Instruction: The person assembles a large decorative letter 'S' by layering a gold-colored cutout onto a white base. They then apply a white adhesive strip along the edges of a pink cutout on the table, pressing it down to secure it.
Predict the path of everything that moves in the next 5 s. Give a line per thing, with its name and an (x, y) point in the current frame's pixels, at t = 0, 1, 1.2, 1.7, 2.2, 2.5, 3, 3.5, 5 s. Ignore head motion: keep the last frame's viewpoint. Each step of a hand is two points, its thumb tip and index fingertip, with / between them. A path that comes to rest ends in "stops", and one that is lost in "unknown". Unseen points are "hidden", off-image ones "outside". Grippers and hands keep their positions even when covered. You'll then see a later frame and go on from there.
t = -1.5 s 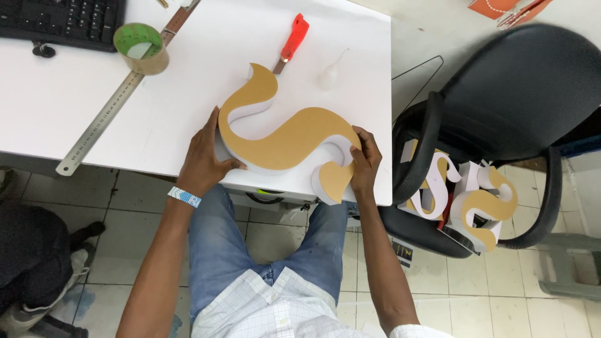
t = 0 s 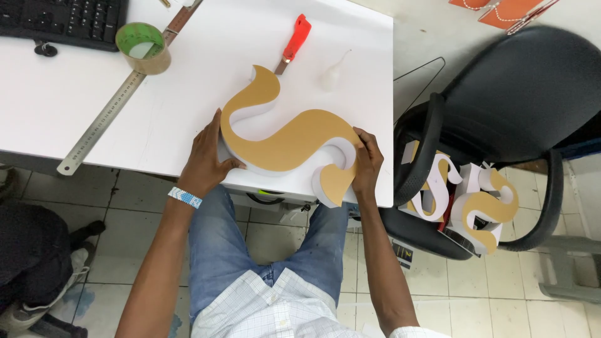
gold and white 3D letter S: (292, 141) (290, 140) (288, 140) (288, 134) (285, 128) (276, 125) (275, 126) (273, 125) (270, 124)
left hand: (249, 166)/(219, 110) (249, 165)/(219, 110) (249, 165)/(219, 110) (243, 156)/(216, 111) (289, 199)/(271, 160) (297, 208)/(288, 158) (298, 206)/(289, 159) (291, 203)/(286, 160) (294, 195)/(278, 160)
right hand: (359, 141)/(352, 128) (359, 138)/(352, 127) (357, 138)/(352, 127) (363, 136)/(351, 125) (354, 141)/(346, 127) (345, 142)/(336, 131) (342, 142)/(335, 133) (343, 142)/(334, 134) (309, 148)/(318, 115)

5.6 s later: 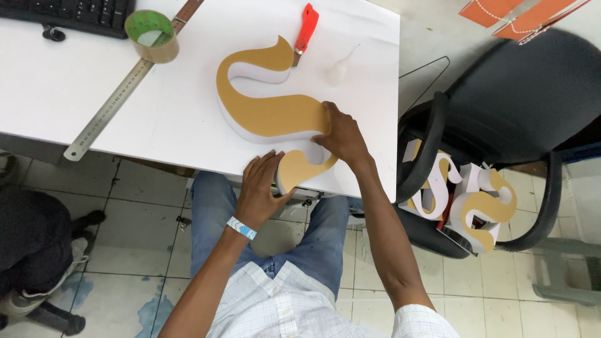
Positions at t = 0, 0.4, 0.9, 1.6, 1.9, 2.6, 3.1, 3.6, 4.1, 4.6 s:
gold and white 3D letter S: (276, 115) (277, 116) (276, 115) (277, 115) (276, 115) (344, 66) (395, 84) (367, 63) stops
flat pink S cutout: hidden hidden hidden hidden hidden (275, 122) (269, 121) stops
left hand: (296, 190)/(284, 152) (293, 192)/(282, 153) (293, 192)/(282, 154) (290, 191)/(282, 155) (290, 189)/(281, 154) (292, 188)/(282, 155) (276, 185)/(268, 155) (272, 183)/(263, 153) (273, 182)/(264, 153) (278, 182)/(268, 155)
right hand: (316, 141)/(324, 107) (317, 140)/(326, 108) (317, 139)/(326, 108) (313, 140)/(326, 113) (313, 140)/(325, 114) (366, 110)/(388, 85) (410, 118)/(424, 115) (381, 87)/(402, 79) (355, 82)/(351, 78) (316, 151)/(313, 145)

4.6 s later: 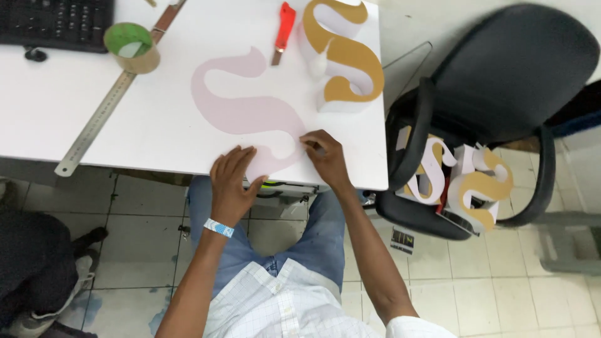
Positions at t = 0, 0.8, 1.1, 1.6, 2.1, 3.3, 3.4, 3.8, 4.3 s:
long thin white strip: hidden hidden hidden hidden outside (403, 287) (403, 286) (420, 288) (476, 292)
left hand: (267, 175)/(255, 149) (265, 168)/(260, 151) (267, 166)/(260, 148) (270, 166)/(264, 148) (369, 234)/(373, 220) (362, 296)/(358, 293) (363, 295)/(358, 293) (363, 296)/(356, 290) (401, 296)/(391, 301)
right hand: (303, 142)/(299, 135) (302, 147)/(294, 142) (302, 144)/(298, 139) (309, 151)/(301, 130) (356, 225)/(361, 212) (339, 292)/(339, 300) (337, 291)/(337, 297) (354, 290)/(353, 290) (419, 286)/(415, 284)

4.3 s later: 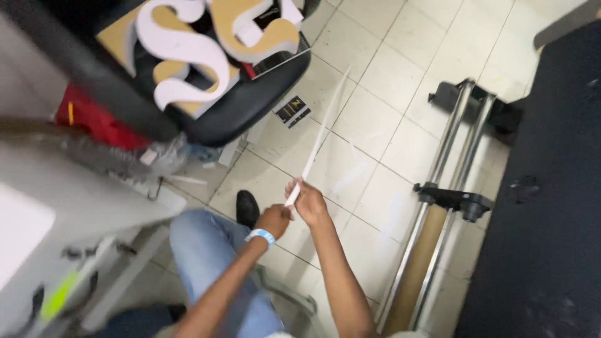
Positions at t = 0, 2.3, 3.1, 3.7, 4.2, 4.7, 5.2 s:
long thin white strip: (316, 146) outside outside hidden outside outside outside
left hand: (289, 209)/(290, 220) outside outside outside outside outside outside
right hand: (297, 178)/(293, 180) outside outside outside outside outside outside

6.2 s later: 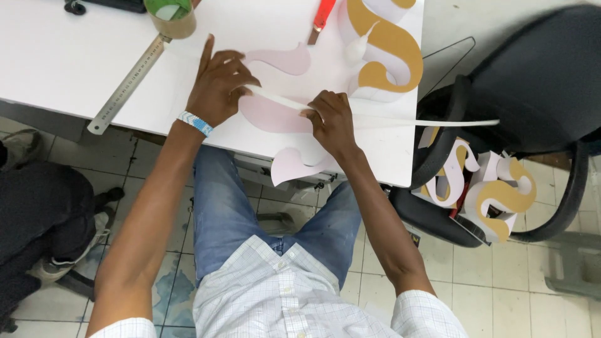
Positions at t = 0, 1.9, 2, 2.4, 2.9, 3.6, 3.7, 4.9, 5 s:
long thin white strip: (302, 107) (296, 82) (306, 90) (307, 106) (292, 134) (330, 152) (330, 152) (332, 153) (336, 153)
right hand: (306, 107)/(309, 113) (451, 170)/(448, 166) (436, 157)/(426, 146) (312, 112)/(312, 111) (292, 133)/(292, 134) (278, 142)/(276, 137) (278, 142)/(276, 137) (282, 141)/(280, 139) (289, 136)/(286, 136)

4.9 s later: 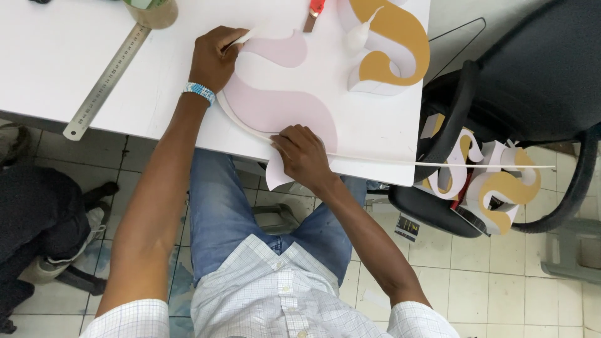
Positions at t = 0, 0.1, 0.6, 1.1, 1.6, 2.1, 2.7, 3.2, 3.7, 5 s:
flat pink S cutout: (279, 109) (279, 109) (281, 108) (277, 110) (273, 113) (306, 109) (277, 114) stops
long thin white strip: (331, 154) (334, 153) (321, 161) (321, 157) (319, 161) (318, 162) (309, 155) (286, 176) (269, 169) (234, 173)
left hand: (234, 45)/(247, 30) (235, 46)/(250, 32) (237, 50)/(254, 32) (238, 48)/(251, 31) (237, 50)/(249, 33) (237, 52)/(247, 36) (236, 49)/(253, 35) (248, 48)/(251, 53) (248, 46)/(258, 43) (273, 64)/(296, 68)
right hand: (276, 142)/(274, 140) (284, 137)/(280, 137) (303, 102)/(295, 95) (273, 105)/(280, 91) (269, 94)/(274, 89) (259, 113)/(248, 111) (283, 44)/(261, 24) (281, 52)/(281, 53) (295, 56)/(280, 46) (301, 82)/(292, 58)

